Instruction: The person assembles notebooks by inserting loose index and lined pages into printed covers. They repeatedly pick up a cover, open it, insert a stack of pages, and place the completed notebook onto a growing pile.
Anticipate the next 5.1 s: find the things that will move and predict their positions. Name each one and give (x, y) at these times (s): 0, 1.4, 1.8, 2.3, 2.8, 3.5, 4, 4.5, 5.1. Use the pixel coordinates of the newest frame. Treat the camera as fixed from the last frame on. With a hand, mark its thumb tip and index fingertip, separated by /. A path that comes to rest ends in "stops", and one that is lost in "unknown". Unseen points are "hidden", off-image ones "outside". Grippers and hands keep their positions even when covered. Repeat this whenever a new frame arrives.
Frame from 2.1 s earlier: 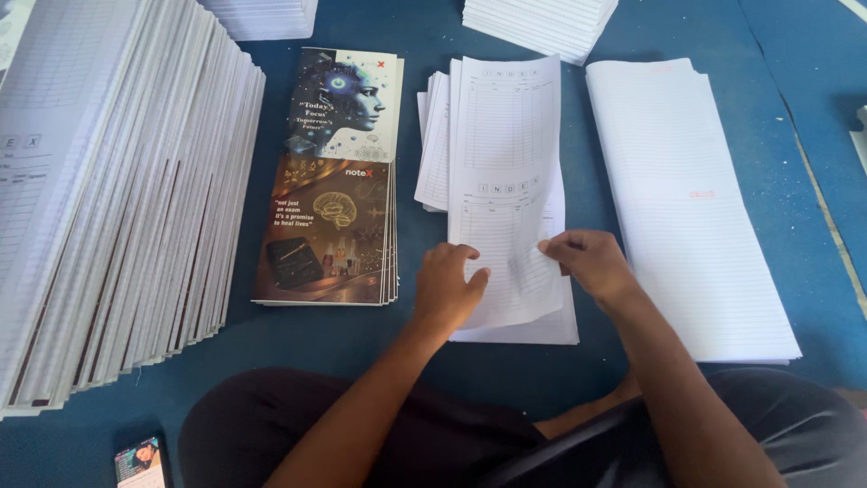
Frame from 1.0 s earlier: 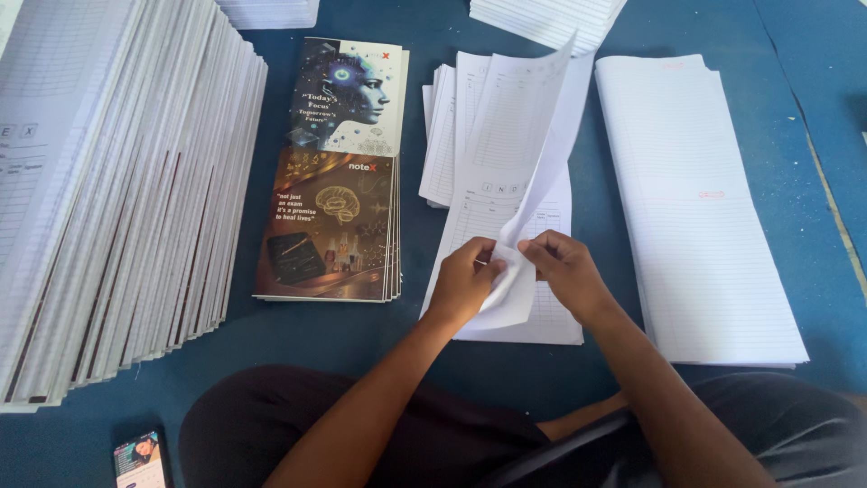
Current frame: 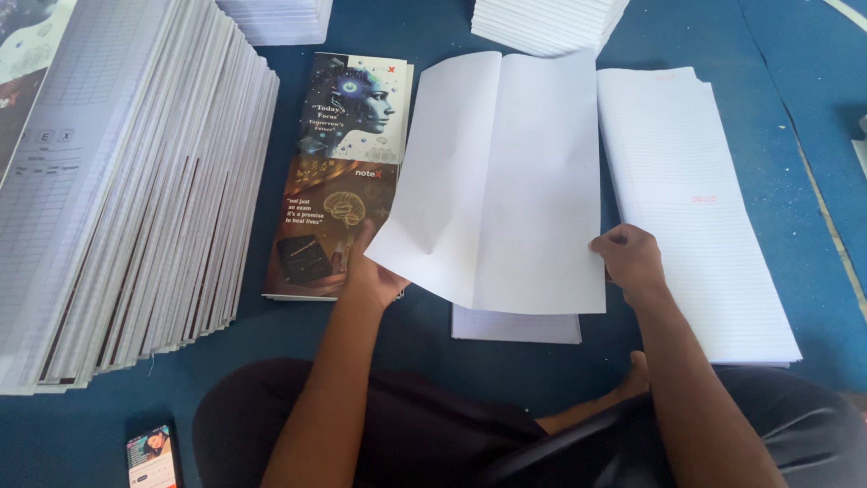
folded white index sheet: (490, 183) (494, 193) (501, 191) (492, 190) (492, 190) (492, 190) (492, 190) (492, 190) (469, 186)
folded bundle of lined pages: (688, 210) (680, 211) (689, 208) (671, 195) (673, 192) (647, 189) (642, 189) (645, 173) (599, 166)
left hand: (372, 218)/(404, 220) (420, 241)/(397, 225) (451, 237)/(434, 223) (497, 259)/(492, 255) (624, 271)/(620, 280) (586, 260)/(585, 264) (565, 256)/(565, 263) (509, 253)/(504, 258) (433, 244)/(362, 229)
right hand: (594, 243)/(597, 247) (629, 286)/(662, 270) (648, 286)/(678, 272) (616, 249)/(646, 244) (598, 240)/(626, 238) (649, 222)/(685, 229) (671, 199)/(680, 210) (673, 190)/(679, 171) (624, 191)/(631, 169)

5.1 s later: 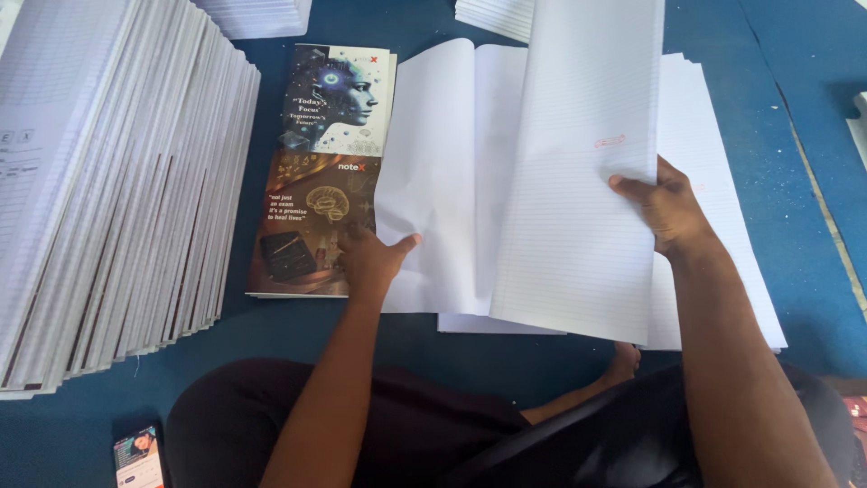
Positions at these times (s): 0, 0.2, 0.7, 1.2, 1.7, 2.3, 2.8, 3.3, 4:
folded white index sheet: (454, 179) (455, 176) (455, 178) (454, 178) (453, 177) (447, 195) (503, 206) (507, 197) (515, 197)
folded bundle of lined pages: (583, 156) (579, 159) (575, 160) (566, 162) (564, 164) (549, 174) (575, 168) (583, 178) hidden
left hand: (419, 239)/(346, 224) (419, 255)/(358, 229) (405, 257)/(371, 228) (412, 206)/(368, 216) (406, 200)/(399, 198) (435, 193)/(431, 179) (461, 223)/(440, 205) (450, 218)/(441, 208) (462, 218)/(437, 205)
right hand: (610, 182)/(618, 159) (605, 184)/(612, 162) (601, 185)/(610, 164) (594, 191)/(603, 169) (592, 192)/(600, 171) (572, 198)/(583, 178) (568, 203)/(573, 187) (563, 197)/(573, 187) (555, 203)/(564, 191)

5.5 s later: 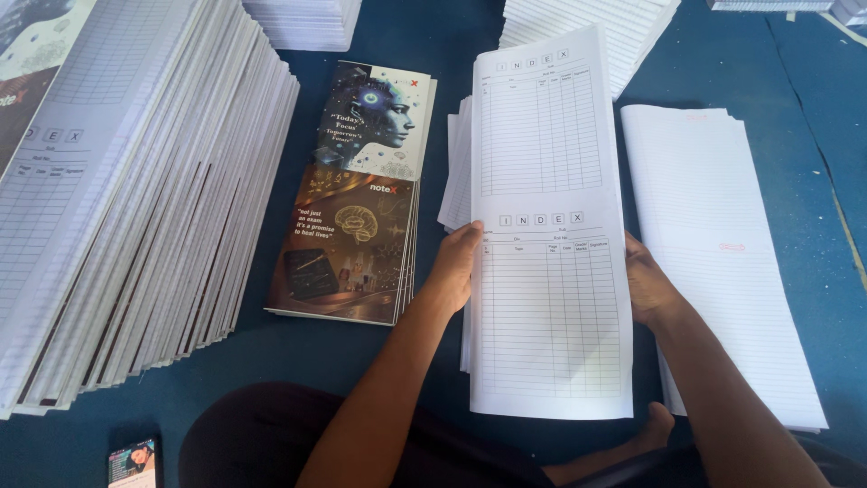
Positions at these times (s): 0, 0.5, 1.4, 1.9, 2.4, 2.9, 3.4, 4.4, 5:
folded white index sheet: (549, 228) (549, 225) (547, 224) (549, 227) (544, 220) (544, 218) (554, 229) (535, 241) (540, 255)
left hand: (478, 223)/(495, 228) (479, 221)/(495, 227) (477, 220)/(494, 225) (487, 226)/(496, 236) (496, 224)/(501, 230) (494, 218)/(501, 216) (496, 220)/(507, 216) (496, 239)/(495, 239) (495, 268)/(486, 279)
right hand: (591, 235)/(588, 225) (596, 231)/(587, 226) (593, 233)/(587, 228) (587, 236)/(588, 229) (581, 241)/(580, 229) (586, 237)/(566, 235) (590, 243)/(563, 247) (557, 251)/(567, 238) (561, 264)/(564, 262)

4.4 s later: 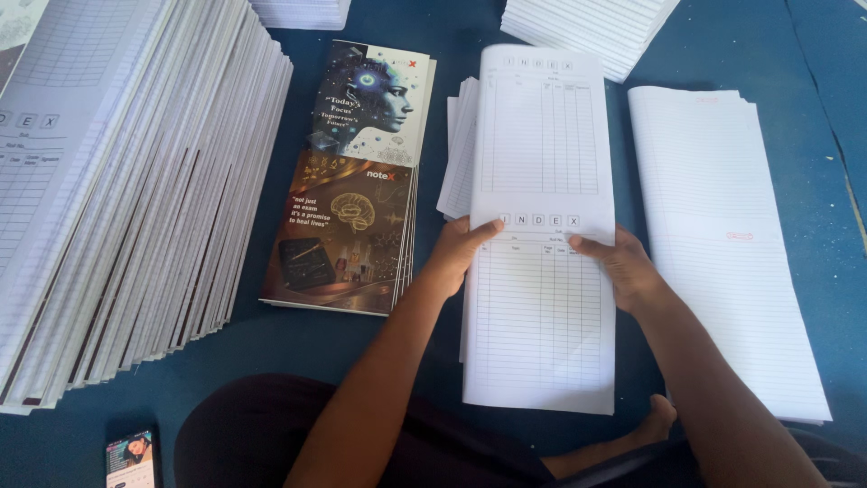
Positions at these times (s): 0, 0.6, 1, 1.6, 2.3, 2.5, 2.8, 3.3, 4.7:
folded white index sheet: (542, 226) (546, 240) (549, 242) (547, 238) (549, 240) (552, 242) (552, 234) stops
left hand: (502, 224)/(501, 224) (500, 253)/(490, 264) (499, 248)/(499, 257) (493, 240)/(491, 265) (508, 289)/(498, 284) (512, 289)/(501, 282) (512, 273)/(500, 277) (411, 236)/(364, 204) (402, 229)/(393, 225)
right hand: (565, 237)/(575, 223) (568, 250)/(571, 248) (577, 244)/(574, 250) (568, 246)/(577, 233) (569, 249)/(576, 238) (570, 248)/(574, 238) (575, 243)/(578, 225) stops

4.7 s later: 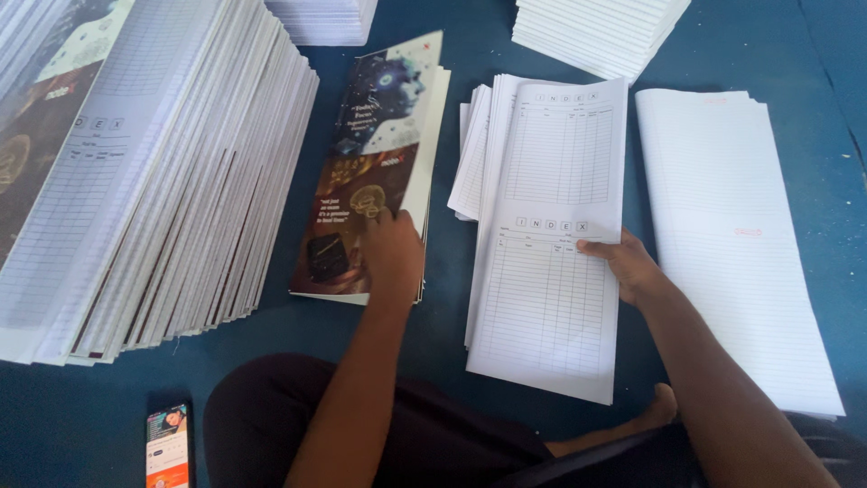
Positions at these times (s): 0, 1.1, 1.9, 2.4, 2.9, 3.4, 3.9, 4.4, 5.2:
folded white index sheet: (555, 235) (559, 235) (627, 196) (618, 196) (609, 204) hidden hidden hidden hidden
printed noteX notebook cover: (375, 163) (355, 166) (469, 168) (477, 172) (512, 183) (550, 210) (545, 212) (551, 209) (548, 228)
left hand: (410, 232)/(402, 228) (396, 236)/(371, 186) (495, 259)/(456, 193) (518, 264)/(509, 210) (557, 288)/(555, 234) (583, 273)/(570, 236) (473, 222)/(473, 204) (478, 222)/(479, 203) (486, 242)/(486, 223)
right hand: (578, 244)/(586, 229) (579, 244)/(585, 227) (653, 214)/(666, 182) (635, 211)/(650, 185) (601, 219)/(609, 194) (596, 237)/(599, 212) (590, 237)/(590, 215) (593, 227)/(589, 214) (589, 247)/(579, 247)

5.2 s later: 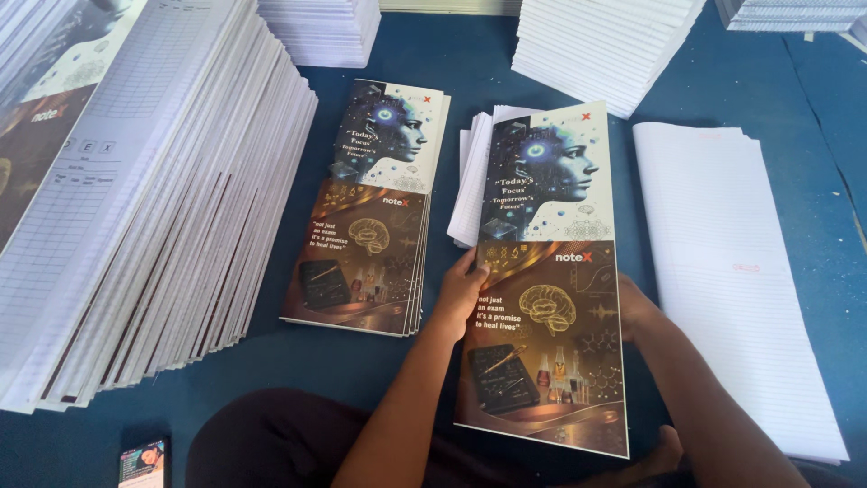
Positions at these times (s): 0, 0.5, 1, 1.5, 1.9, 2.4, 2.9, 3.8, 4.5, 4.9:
printed noteX notebook cover: (547, 255) (547, 250) (552, 242) (550, 239) (552, 238) (562, 231) (559, 233) (551, 252) (549, 258) (557, 258)
left hand: (484, 267)/(485, 247) (489, 265)/(484, 243) (490, 257)/(485, 231) (488, 255)/(482, 231) (490, 255)/(483, 229) (497, 249)/(486, 225) (507, 268)/(491, 222) (506, 278)/(491, 238) (508, 273)/(506, 264) (516, 310)/(511, 282)
right hand: (587, 275)/(577, 274) (591, 270)/(585, 256) (591, 264)/(586, 251) (588, 263)/(584, 249) (590, 264)/(587, 251) (606, 260)/(593, 258) (598, 269)/(591, 258) (631, 242)/(613, 258) (585, 277)/(583, 272) (581, 283)/(583, 276)

